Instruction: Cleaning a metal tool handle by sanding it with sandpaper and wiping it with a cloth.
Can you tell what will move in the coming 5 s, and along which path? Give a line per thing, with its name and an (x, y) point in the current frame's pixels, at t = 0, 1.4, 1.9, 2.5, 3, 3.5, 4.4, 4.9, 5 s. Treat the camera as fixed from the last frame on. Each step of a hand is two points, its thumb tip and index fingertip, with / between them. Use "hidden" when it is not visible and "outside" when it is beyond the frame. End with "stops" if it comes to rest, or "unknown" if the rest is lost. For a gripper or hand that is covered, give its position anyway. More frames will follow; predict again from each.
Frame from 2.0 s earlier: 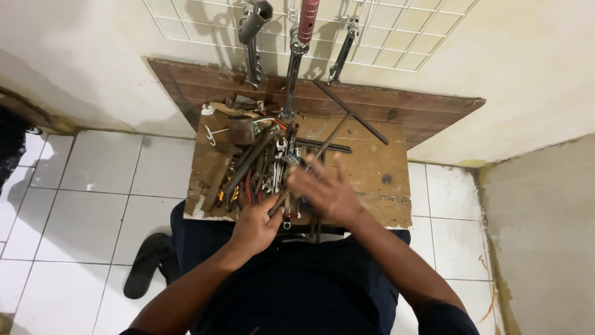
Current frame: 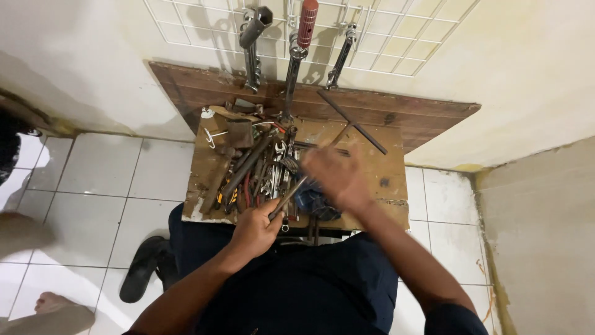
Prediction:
metal T-handle socket wrench: (330, 147) (332, 150) (332, 148) (323, 152) (321, 149) (323, 147) (322, 138) (323, 136) (320, 139)
left hand: (281, 216)/(286, 203) (280, 217)/(279, 182) (280, 213)/(277, 177) stops
right hand: (345, 144)/(325, 137) (302, 190)/(279, 191) (318, 171)/(299, 161) (323, 163)/(315, 141) (333, 144)/(316, 134) (332, 143)/(323, 129) (311, 170)/(297, 156) (315, 161)/(300, 148) (301, 186)/(284, 175)

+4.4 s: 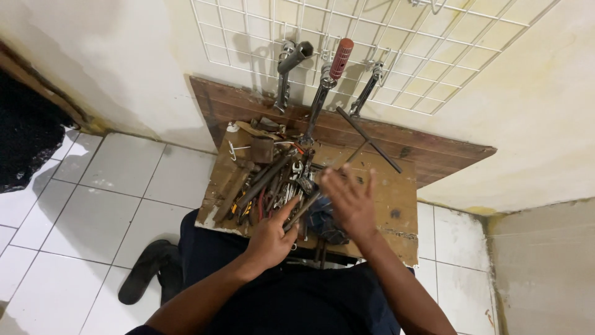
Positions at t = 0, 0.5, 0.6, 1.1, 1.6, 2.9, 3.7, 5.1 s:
metal T-handle socket wrench: (346, 164) (347, 162) (344, 165) (343, 160) (345, 159) (345, 166) (346, 165) (341, 191)
piece of brown sandpaper: hidden hidden hidden (328, 178) hidden hidden hidden (398, 185)
left hand: (295, 225)/(299, 195) (294, 226)/(297, 195) (294, 225)/(297, 196) (295, 225)/(296, 195) (296, 225)/(298, 193) (296, 225)/(300, 193) (293, 227)/(294, 193) (338, 204)/(340, 195)
right hand: (332, 193)/(320, 178) (336, 184)/(324, 171) (321, 207)/(307, 194) (324, 195)/(308, 188) (336, 179)/(324, 170) (351, 173)/(344, 156) (358, 161)/(348, 149) (397, 183)/(389, 170)

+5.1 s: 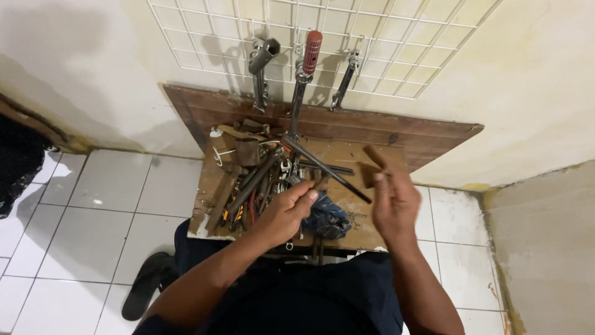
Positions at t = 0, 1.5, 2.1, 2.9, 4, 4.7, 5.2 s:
metal T-handle socket wrench: (319, 182) (311, 161) (312, 162) (311, 166) (298, 165) (306, 168) (289, 161)
piece of brown sandpaper: (370, 171) (322, 153) (315, 153) (323, 166) (335, 183) (329, 181) (351, 170)
left hand: (316, 197)/(319, 187) (310, 166)/(308, 160) (310, 169)/(315, 170) (306, 172)/(310, 170) (294, 171)/(298, 169) (301, 174)/(304, 172) (293, 172)/(299, 175)
right hand: (369, 170)/(360, 157) (331, 160)/(330, 142) (325, 156)/(325, 144) (320, 169)/(322, 156) (331, 177)/(334, 171) (325, 170)/(326, 163) (349, 164)/(347, 158)

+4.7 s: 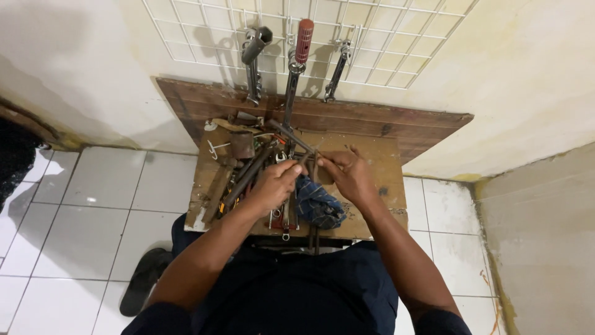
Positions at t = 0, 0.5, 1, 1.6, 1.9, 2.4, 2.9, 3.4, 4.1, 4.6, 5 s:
metal T-handle socket wrench: (302, 161) (285, 154) (294, 173) (295, 178) (293, 178) (298, 171) (292, 186) (297, 174) (292, 187) stops
piece of brown sandpaper: (325, 172) (347, 162) (318, 165) (298, 188) (291, 190) (281, 201) (302, 170) hidden hidden hidden (277, 233)
left hand: (297, 166)/(300, 165) (289, 164)/(295, 167) (308, 175)/(321, 174) (313, 175)/(306, 184) (304, 176)/(302, 182) (307, 178)/(308, 177) (308, 178)/(308, 187) (314, 179)/(295, 192) (308, 177)/(300, 194) (308, 195)/(301, 192) (309, 186)/(308, 192)
right hand: (321, 162)/(322, 155) (345, 156)/(343, 150) (321, 169)/(318, 156) (294, 213)/(294, 179) (279, 226)/(288, 174) (304, 219)/(281, 189) (314, 193)/(295, 167) (305, 208)/(282, 182) (310, 199)/(290, 172) (301, 218)/(275, 195) (297, 232)/(267, 210)

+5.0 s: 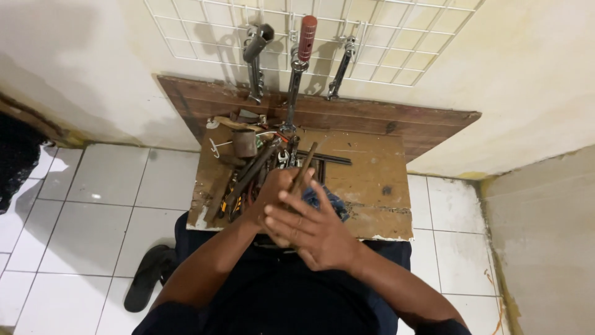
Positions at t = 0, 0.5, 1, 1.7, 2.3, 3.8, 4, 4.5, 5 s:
metal T-handle socket wrench: (297, 183) (299, 176) (296, 178) (295, 162) (294, 174) (294, 181) (298, 170) (293, 185) (298, 179)
piece of brown sandpaper: (279, 234) (295, 193) (309, 158) (281, 186) (299, 163) hidden hidden hidden (343, 166)
left hand: (311, 186)/(310, 192) (313, 186)/(311, 185) (315, 164)/(308, 184) (309, 166)/(311, 163) (306, 177)/(312, 171) (308, 169)/(309, 177) (309, 173)/(309, 176) (303, 172)/(311, 167) (313, 163)/(303, 179)
right hand: (299, 233)/(269, 211) (304, 216)/(280, 194) (317, 176)/(302, 154) (301, 197)/(282, 171) (312, 180)/(294, 159) (320, 168)/(304, 146) (312, 196)/(284, 176) (303, 191)/(287, 170) (347, 178)/(325, 160)

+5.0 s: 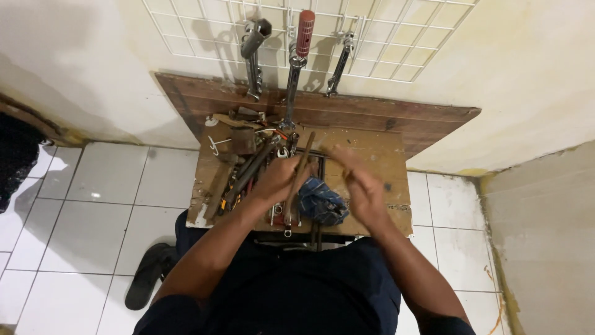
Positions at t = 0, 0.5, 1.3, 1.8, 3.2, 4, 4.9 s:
metal T-handle socket wrench: (297, 177) (305, 155) (302, 157) (302, 156) (305, 161) (300, 167) (295, 171)
piece of brown sandpaper: (342, 163) (321, 180) (324, 130) (328, 134) (312, 175) (322, 182) (330, 172)
left hand: (312, 161)/(302, 177) (311, 155)/(301, 148) (310, 147)/(315, 152) (314, 155)/(317, 140) (324, 183)/(323, 181) (314, 184)/(316, 183) (310, 183)/(312, 183)
right hand: (346, 175)/(324, 157) (327, 189)/(317, 167) (335, 149)/(329, 126) (333, 157)/(329, 129) (310, 161)/(312, 152) (318, 172)/(318, 164) (331, 171)/(332, 160)

